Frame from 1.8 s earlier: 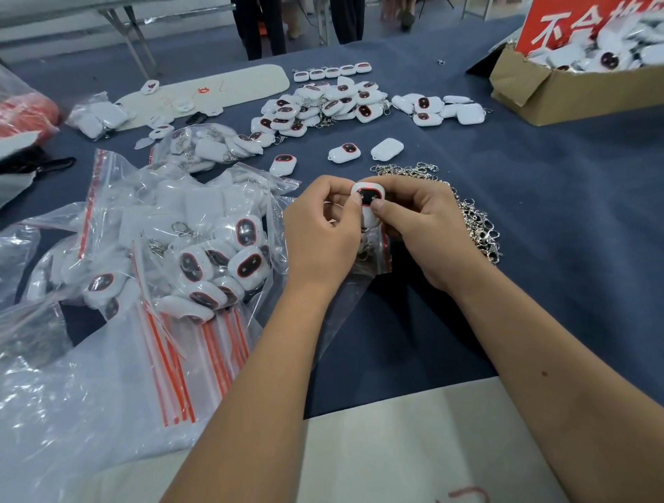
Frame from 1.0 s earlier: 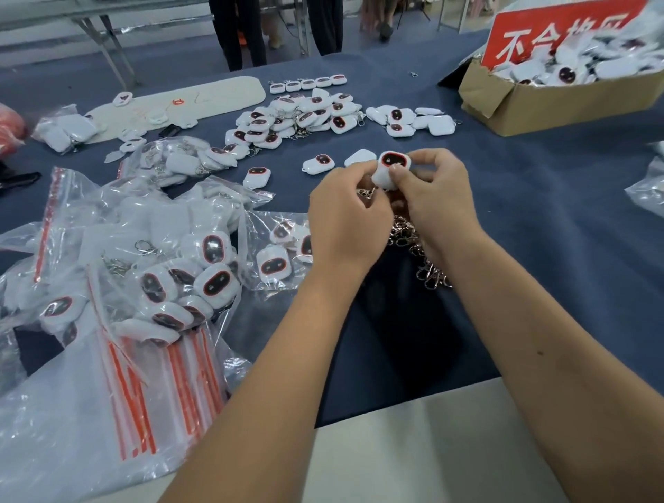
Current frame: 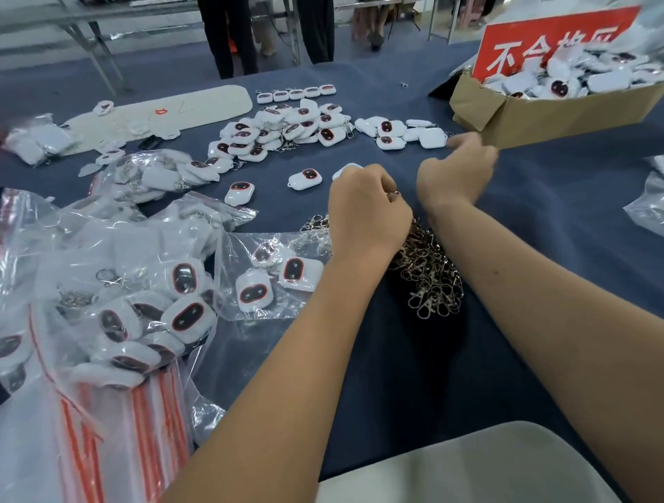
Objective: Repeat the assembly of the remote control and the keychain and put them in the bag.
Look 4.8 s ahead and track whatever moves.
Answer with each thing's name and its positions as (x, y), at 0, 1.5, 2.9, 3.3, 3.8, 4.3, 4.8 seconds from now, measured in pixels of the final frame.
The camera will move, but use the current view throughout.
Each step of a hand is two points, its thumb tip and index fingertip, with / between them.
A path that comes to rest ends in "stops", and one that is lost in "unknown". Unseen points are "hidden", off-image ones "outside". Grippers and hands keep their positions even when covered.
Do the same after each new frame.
white keychain remote: hidden hidden hidden hidden hidden (335, 152) (311, 238)
bunch of white keychain remotes: (303, 127) (303, 127) (324, 119) (294, 137) (295, 168) (309, 190) (309, 190)
left hand: (382, 195)/(392, 188) (371, 177)/(371, 178) (334, 143)/(315, 129) (288, 151)/(267, 125) (286, 181)/(280, 179) (265, 167)/(275, 162) (300, 228)/(282, 224)
right hand: (440, 164)/(448, 144) (380, 153)/(378, 143) (350, 119)/(364, 113) (295, 149)/(293, 123) (305, 182)/(305, 164) (343, 158)/(323, 129) (320, 246)/(307, 224)

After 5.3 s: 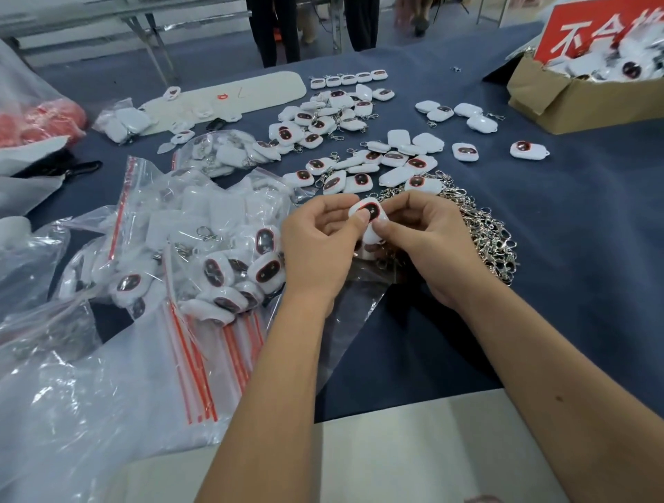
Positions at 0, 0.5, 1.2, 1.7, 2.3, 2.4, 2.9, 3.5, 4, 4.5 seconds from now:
clear zip bag with red seal: (371, 255) (371, 255) (370, 234) (373, 240) (350, 239) (347, 237) (351, 239) (374, 252) (373, 251) (377, 258)
white keychain remote: (368, 215) (397, 208) (411, 193) (381, 209) (367, 217) (363, 217) hidden hidden hidden hidden
white keychain remote: (320, 165) (320, 165) (320, 165) (320, 165) (320, 165) (320, 165) (320, 165) (320, 165) (317, 163) (395, 200)
left hand: (364, 215)/(358, 204) (352, 209)/(360, 211) (398, 229)/(363, 230) (353, 221)/(357, 237) (289, 177)/(298, 187) (259, 180)/(273, 182) (292, 187)/(306, 186) (340, 175)/(342, 208) (327, 189)/(337, 207) (351, 179)/(363, 192)
right hand: (372, 226)/(373, 219) (403, 194)/(392, 205) (411, 185)/(406, 189) (399, 196)/(398, 202) (394, 215)/(384, 207) (394, 208)/(384, 216) (402, 235)/(367, 221) (375, 145)/(367, 152) (324, 165)/(313, 155) (402, 188)/(385, 186)

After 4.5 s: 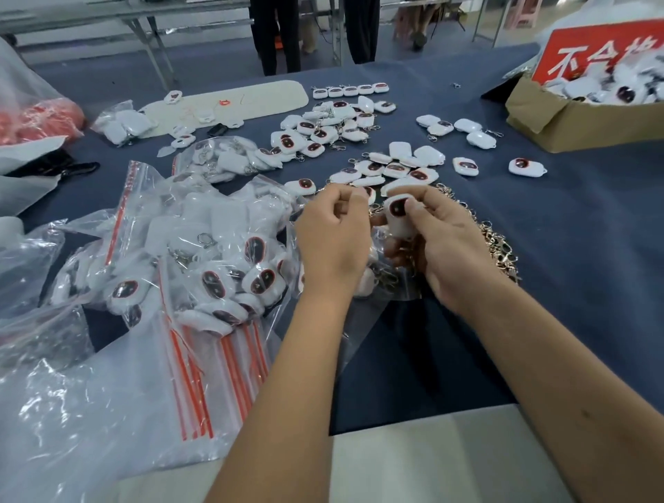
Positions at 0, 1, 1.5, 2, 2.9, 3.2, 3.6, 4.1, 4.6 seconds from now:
clear zip bag with red seal: (376, 268) (376, 268) (376, 268) (376, 268) (345, 259) (346, 256) (341, 254) (347, 253) (356, 256)
white keychain remote: (367, 180) (367, 180) (367, 180) (367, 180) (367, 180) (367, 180) (367, 182) (367, 183) (405, 156)
left hand: (356, 192)/(367, 204) (376, 216)/(389, 218) (369, 215)/(382, 233) (366, 227)/(376, 226) (370, 238)/(378, 252) (375, 219)/(378, 231) (382, 209)/(384, 220) (375, 226)/(375, 238) (370, 212)/(367, 241)
right hand: (406, 201)/(389, 200) (390, 222)/(383, 216) (391, 224)/(388, 218) (400, 231)/(394, 200) (423, 202)/(423, 201) (395, 218)/(387, 222) (382, 232)/(368, 238) (389, 199)/(369, 189) (420, 164)/(404, 153)

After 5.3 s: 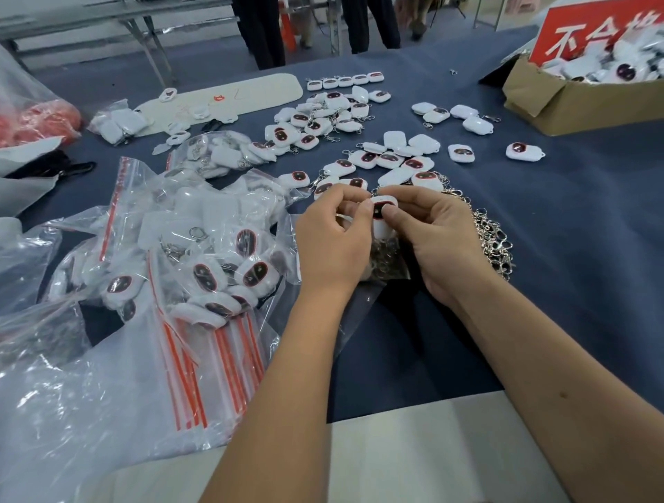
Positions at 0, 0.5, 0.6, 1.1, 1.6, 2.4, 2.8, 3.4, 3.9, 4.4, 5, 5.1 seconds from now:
clear zip bag with red seal: (373, 257) (373, 257) (373, 257) (373, 257) (373, 257) (373, 257) (373, 257) (333, 246) (331, 246) (341, 244) (365, 244) (364, 239)
white keychain remote: (382, 212) (383, 216) (383, 214) (389, 240) (386, 238) (384, 214) (382, 197) (440, 174) (436, 178) (415, 208) (412, 205) (430, 191)
left hand: (364, 202)/(371, 199) (366, 205)/(376, 200) (366, 204)/(375, 200) (363, 215)/(383, 206) (361, 212)/(375, 209) (388, 221)/(367, 199) (383, 210)/(359, 198) (402, 226)/(381, 223) (400, 237)/(372, 229) (388, 216)/(380, 232) (375, 215)/(366, 226) (366, 211)/(356, 223)
right hand: (381, 210)/(378, 196) (383, 213)/(380, 199) (382, 213)/(379, 200) (376, 221)/(381, 204) (374, 220)/(383, 199) (391, 193)/(388, 198) (386, 194)/(380, 203) (451, 170)/(454, 176) (451, 174)/(444, 176) (436, 203)/(414, 200) (400, 212)/(409, 198) (415, 183)/(422, 187)

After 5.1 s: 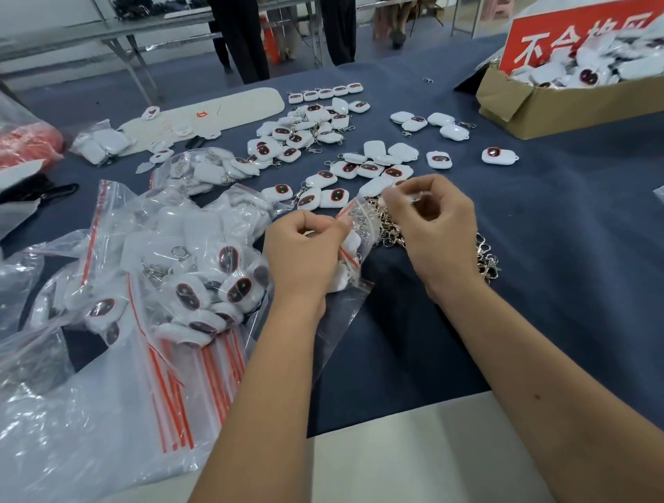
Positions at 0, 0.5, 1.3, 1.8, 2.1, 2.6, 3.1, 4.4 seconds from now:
clear zip bag with red seal: (345, 249) (326, 254) (305, 253) (324, 243) (326, 242) (312, 254) (314, 254) (308, 248)
white keychain remote: (407, 199) (362, 209) hidden hidden hidden hidden hidden hidden
white keychain remote: (321, 179) (321, 179) (321, 179) (343, 168) (378, 190) (385, 209) (382, 213) (396, 209)
left hand: (347, 221)/(337, 233) (341, 217)/(339, 228) (356, 229)/(355, 237) (339, 223)/(342, 228) (335, 199)/(334, 194) (361, 222)/(365, 221) (357, 218)/(362, 220) (352, 222)/(341, 229)
right hand: (391, 192)/(399, 195) (358, 213)/(366, 207) (356, 169)/(338, 164) (349, 170)/(346, 154) (384, 179)/(380, 167) (390, 207)/(380, 199) (381, 207)/(372, 203) (386, 219)/(384, 195)

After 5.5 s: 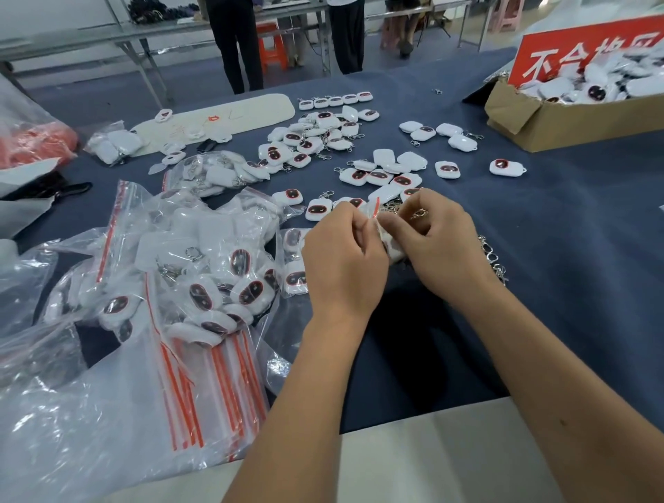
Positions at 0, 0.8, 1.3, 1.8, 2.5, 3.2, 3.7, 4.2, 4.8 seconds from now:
white keychain remote: (319, 208) (319, 208) (319, 208) (316, 189) (386, 219) (389, 228) (411, 215) (419, 200) hidden
left hand: (363, 221)/(364, 237) (353, 214)/(357, 228) (369, 229)/(371, 234) (318, 223)/(319, 209) (369, 219)/(375, 217) (362, 224)/(376, 220) (389, 233)/(376, 229) (368, 239)/(370, 229) (362, 221)/(367, 213)
right hand: (381, 214)/(395, 225) (372, 233)/(351, 229) (380, 178)/(368, 181) (322, 189)/(313, 182) (389, 220)/(385, 221) (384, 231)/(383, 222) (406, 213)/(409, 204) (410, 204)/(425, 197) (379, 227)/(384, 228)

